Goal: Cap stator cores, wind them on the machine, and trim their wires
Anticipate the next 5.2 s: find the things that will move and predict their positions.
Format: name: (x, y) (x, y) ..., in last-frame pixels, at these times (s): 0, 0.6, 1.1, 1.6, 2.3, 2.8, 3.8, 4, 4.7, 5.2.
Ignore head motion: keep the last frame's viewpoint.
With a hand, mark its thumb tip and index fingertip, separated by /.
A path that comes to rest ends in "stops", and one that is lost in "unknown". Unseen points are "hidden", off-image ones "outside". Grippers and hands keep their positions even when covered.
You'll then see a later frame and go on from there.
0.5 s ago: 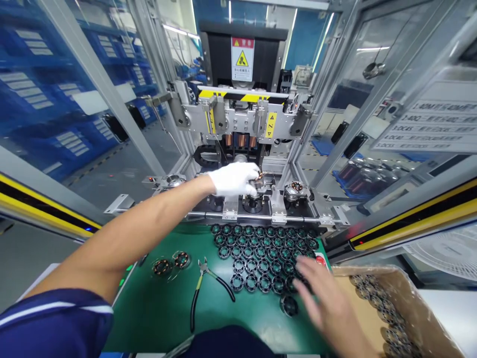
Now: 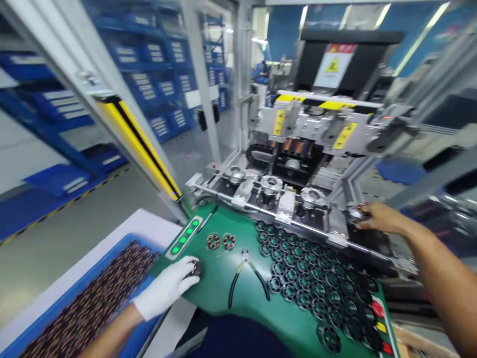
copper-wound stator: (195, 268) (206, 263) hidden hidden (204, 259) stops
copper-wound stator: (358, 212) (235, 274) (225, 268) (216, 263) stops
unwound black stator core: hidden hidden (275, 278) (271, 273) (235, 169) stops
unwound black stator core: hidden hidden hidden hidden hidden hidden (286, 289) (288, 290) (272, 178) (270, 181)
left hand: (197, 275)/(200, 274) (209, 277)/(206, 261) (234, 271)/(231, 245) (227, 285)/(223, 248) (203, 277)/(196, 261) (203, 275)/(197, 261) (211, 267)/(199, 247) stops
right hand: (349, 196)/(357, 211) (240, 278)/(241, 279) (272, 292)/(272, 283) (271, 274)/(267, 274) (228, 170)/(229, 165) (229, 172)/(231, 167) (287, 291)/(281, 281) (286, 300)/(282, 294) (271, 181)/(271, 181) (268, 182)/(270, 181)

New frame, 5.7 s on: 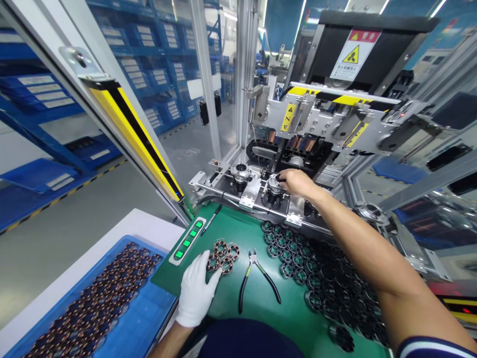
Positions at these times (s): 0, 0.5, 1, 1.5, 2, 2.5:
unwound black stator core: (341, 337) (341, 337) (341, 337) (359, 276) (330, 188) (322, 190)
right hand: (277, 184)/(278, 180) (293, 199)/(288, 185) (341, 336)/(345, 333) (368, 289)/(357, 288) (330, 192)/(326, 193) (326, 195)/(319, 194)

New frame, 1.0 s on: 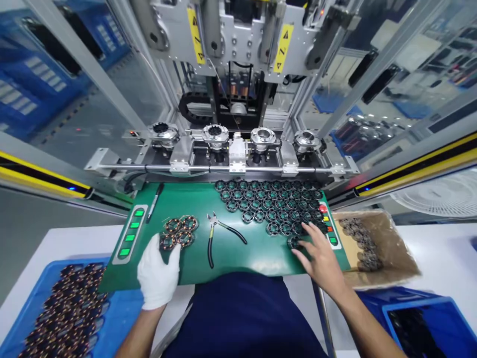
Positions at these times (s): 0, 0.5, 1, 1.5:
unwound black stator core: (295, 242) (295, 197) (265, 127) (260, 132)
right hand: (293, 245)/(296, 241) (300, 204)/(294, 206) (266, 130)/(262, 133) (264, 135)/(258, 137)

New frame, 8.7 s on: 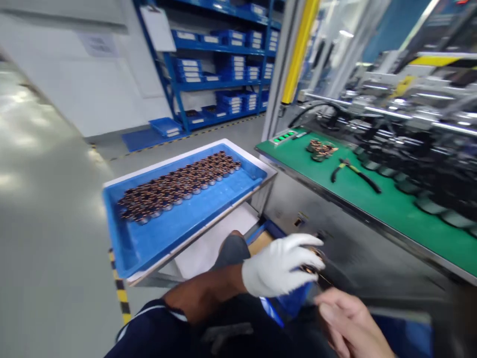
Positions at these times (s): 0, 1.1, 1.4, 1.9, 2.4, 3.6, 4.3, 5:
copper-wound stator: (312, 261) (329, 276) (330, 284) (324, 275) (330, 287) (344, 308) (345, 301) (360, 298)
left hand: (318, 279)/(323, 269) (326, 284)/(331, 252) (326, 298)/(334, 255) (332, 293)/(337, 262) (333, 303)/(349, 287) (361, 352)/(363, 333) (348, 315)/(366, 298) (358, 318)/(362, 275)

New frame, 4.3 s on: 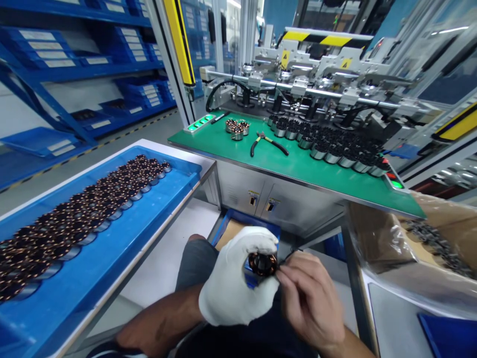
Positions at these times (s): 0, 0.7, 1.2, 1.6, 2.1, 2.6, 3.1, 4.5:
copper-wound stator: (262, 263) (272, 253) (275, 248) (275, 263) (276, 255) (275, 248) (268, 253) (236, 236)
wire cutters with black and green handles: (265, 141) (265, 141) (265, 141) (265, 141) (265, 141) (265, 141) (265, 141) (270, 274)
left hand: (271, 270)/(275, 251) (270, 272)/(271, 234) (277, 266)/(284, 253) (264, 231)/(279, 247) (255, 222)/(268, 228) (283, 277)/(277, 230) (276, 278)/(272, 239) (242, 242)/(237, 224)
right hand: (286, 270)/(279, 273) (296, 250)/(292, 259) (293, 260)/(288, 261) (297, 256)/(293, 263) (300, 247)/(297, 255) (300, 236)/(300, 249) (285, 243)/(286, 253) (267, 303)/(263, 262)

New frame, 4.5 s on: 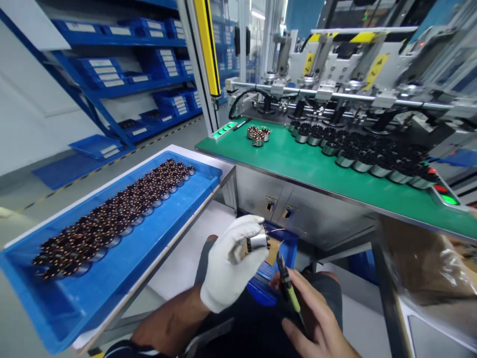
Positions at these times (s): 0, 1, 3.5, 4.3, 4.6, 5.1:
copper-wound stator: (257, 139) (257, 139) (257, 139) hidden hidden (231, 138)
wire cutters with black and green handles: (289, 286) (294, 282) hidden (295, 153) stops
left hand: (262, 249)/(260, 231) (266, 255)/(261, 223) (104, 232)/(95, 217) (264, 145)/(257, 137) (264, 145)/(259, 140) (244, 125)/(240, 122)
right hand: (286, 317)/(283, 272) (300, 330)/(291, 275) unknown

